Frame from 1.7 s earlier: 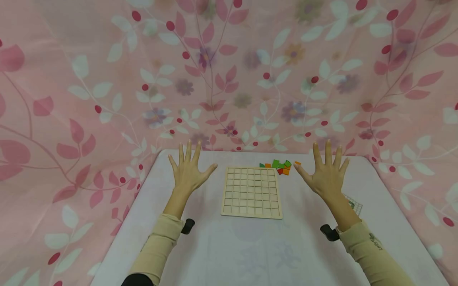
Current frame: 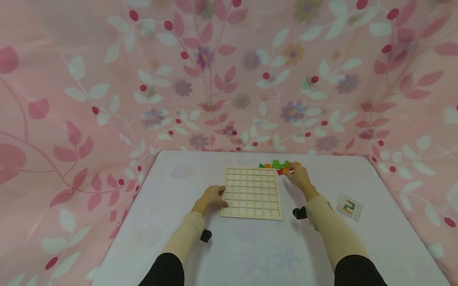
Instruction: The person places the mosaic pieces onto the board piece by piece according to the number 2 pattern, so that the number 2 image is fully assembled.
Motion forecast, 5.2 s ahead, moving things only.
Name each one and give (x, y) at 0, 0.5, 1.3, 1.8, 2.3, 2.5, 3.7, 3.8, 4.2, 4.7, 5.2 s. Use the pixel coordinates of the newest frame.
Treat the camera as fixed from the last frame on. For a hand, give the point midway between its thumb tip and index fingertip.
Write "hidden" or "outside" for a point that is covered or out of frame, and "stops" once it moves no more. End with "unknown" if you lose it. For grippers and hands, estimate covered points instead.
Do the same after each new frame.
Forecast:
dark green quarter-circle tile: (261, 166) (261, 166) hidden hidden (285, 172) (284, 173) (264, 175) (262, 177) (258, 178) stops
light green square tile: (280, 166) (280, 166) (280, 166) (296, 168) (302, 169) stops
red quarter-circle tile: (280, 172) hidden hidden hidden (280, 179) stops
orange square tile: (285, 172) (285, 172) (285, 172) (303, 169) (309, 169) stops
right hand: (286, 169) (264, 167) (258, 169) (276, 170) (283, 175) (282, 176) (260, 175) (258, 176) (256, 178) (256, 176) (278, 174)

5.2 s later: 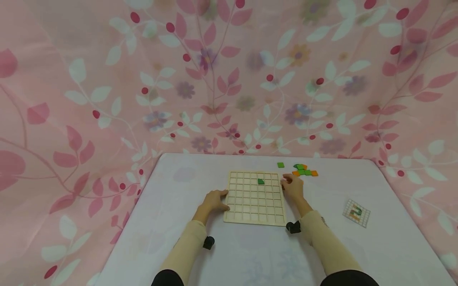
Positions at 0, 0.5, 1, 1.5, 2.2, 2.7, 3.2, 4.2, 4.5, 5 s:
light green square tile: (308, 172) (308, 172) hidden hidden (312, 177) (310, 185) (287, 180) (252, 180) stops
right hand: (282, 178) (297, 180) (301, 175) (302, 176) (309, 180) (309, 187) (285, 181) (250, 181) stops

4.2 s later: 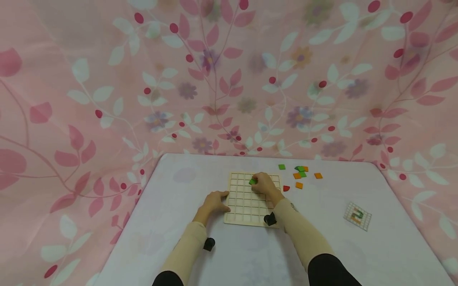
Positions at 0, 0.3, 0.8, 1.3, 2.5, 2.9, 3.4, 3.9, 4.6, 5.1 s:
orange square tile: (297, 176) (297, 176) (297, 176) (297, 176) (297, 176) (297, 176) (296, 178) (295, 181) (263, 178) (251, 180)
right hand: (251, 183) (251, 182) (252, 184) (249, 184) (300, 176) (298, 176) (295, 181) (295, 183) (262, 180) (249, 183)

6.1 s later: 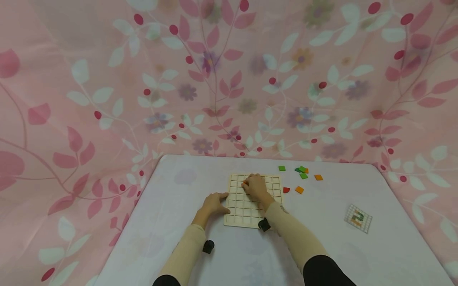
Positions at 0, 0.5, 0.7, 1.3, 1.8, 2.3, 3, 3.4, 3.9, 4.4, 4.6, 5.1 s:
light green square tile: (303, 176) (303, 176) (303, 176) (303, 176) (303, 176) (303, 176) (300, 179) (294, 181) (273, 184) (263, 188) stops
right hand: (242, 185) (247, 184) (260, 178) (302, 179) (303, 180) (302, 179) (300, 181) (294, 183) (273, 186) (262, 188) stops

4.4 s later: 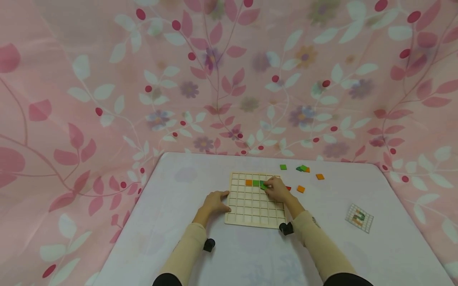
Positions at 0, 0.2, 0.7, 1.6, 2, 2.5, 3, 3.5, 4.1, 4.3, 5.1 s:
dark green quarter-circle tile: (299, 168) (299, 168) (299, 168) (299, 168) (299, 168) (299, 168) hidden hidden hidden hidden (304, 190)
right hand: (263, 187) (262, 188) (261, 189) (262, 190) (269, 186) (294, 176) (293, 176) (296, 174) (297, 177) (299, 178) (304, 190)

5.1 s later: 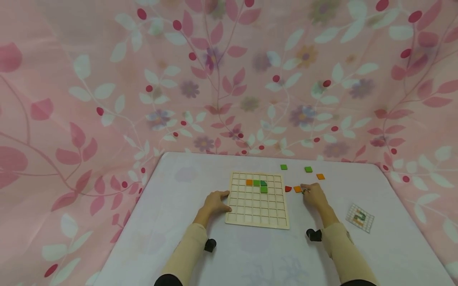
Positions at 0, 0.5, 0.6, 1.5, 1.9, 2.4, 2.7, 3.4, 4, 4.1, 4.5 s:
dark green quarter-circle tile: (304, 190) (309, 196) (307, 197) (307, 198) (298, 194) (274, 191) (267, 191) (264, 195) stops
right hand: (304, 190) (306, 198) (306, 199) (306, 199) (296, 195) (272, 193) (263, 193) (260, 197) (260, 198) (260, 197) (270, 194)

